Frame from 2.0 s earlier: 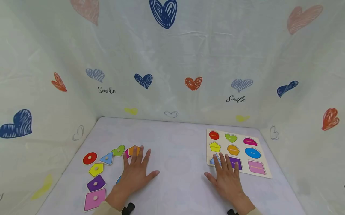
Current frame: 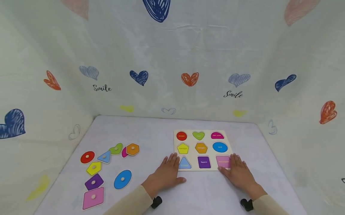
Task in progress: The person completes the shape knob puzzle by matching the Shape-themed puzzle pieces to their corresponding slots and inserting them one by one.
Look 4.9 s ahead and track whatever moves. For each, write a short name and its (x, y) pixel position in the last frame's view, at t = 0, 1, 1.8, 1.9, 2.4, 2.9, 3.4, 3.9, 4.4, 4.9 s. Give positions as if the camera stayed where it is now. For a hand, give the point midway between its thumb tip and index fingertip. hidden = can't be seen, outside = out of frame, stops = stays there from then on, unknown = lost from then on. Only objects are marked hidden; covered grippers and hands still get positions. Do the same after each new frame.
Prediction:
wooden shape puzzle board: (202, 149) (175, 157) stops
left hand: (181, 171) (151, 183) (149, 176) stops
right hand: (225, 164) (202, 181) (202, 174) stops

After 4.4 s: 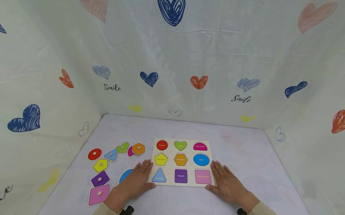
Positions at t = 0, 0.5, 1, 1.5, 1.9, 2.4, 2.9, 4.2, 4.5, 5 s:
red circle puzzle piece: (95, 154) (95, 154) (95, 154) (95, 154) (95, 154) (95, 154) (104, 147) (153, 141) (160, 143) (163, 144)
left hand: (152, 177) (127, 162) (97, 153) (90, 155) (88, 157) (88, 156) (98, 149) (148, 142) (156, 142) (159, 144)

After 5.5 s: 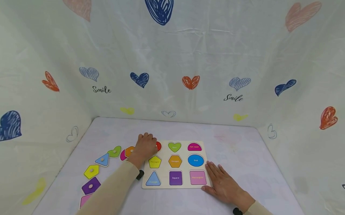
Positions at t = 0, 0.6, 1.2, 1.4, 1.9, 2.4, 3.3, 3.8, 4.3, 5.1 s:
left hand: (153, 146) (152, 146) (152, 146) (152, 147) (150, 146) (131, 145) (110, 152) (110, 151) (110, 150) (110, 148)

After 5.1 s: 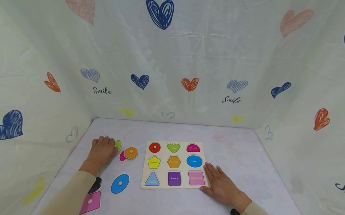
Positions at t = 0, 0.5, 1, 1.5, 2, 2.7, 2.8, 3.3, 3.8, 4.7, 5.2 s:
green heart puzzle piece: (116, 146) (127, 140) (151, 138) (169, 142) (174, 143) (177, 145) (177, 146) stops
left hand: (110, 148) (121, 142) (146, 139) (162, 142) (167, 144) (172, 146) stops

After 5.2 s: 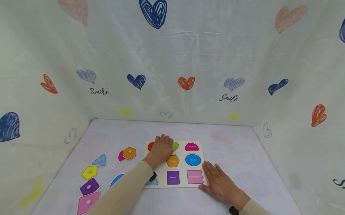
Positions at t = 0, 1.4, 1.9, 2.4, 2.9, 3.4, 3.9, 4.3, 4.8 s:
magenta semicircle puzzle piece: (121, 156) hidden (121, 156) (121, 154) (124, 152) (123, 152) (121, 151) (119, 147) (127, 142)
left hand: (168, 147) (119, 152) (116, 156) (118, 155) (121, 154) (119, 154) (117, 152) (112, 148) (120, 143)

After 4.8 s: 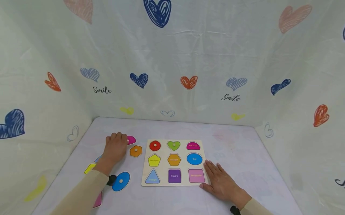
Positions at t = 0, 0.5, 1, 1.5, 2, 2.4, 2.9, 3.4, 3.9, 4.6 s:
magenta semicircle puzzle piece: (129, 140) (144, 138) (157, 138) (174, 138) (187, 142) (195, 145) stops
left hand: (122, 142) (137, 142) (152, 139) (170, 139) (182, 144) (189, 144) stops

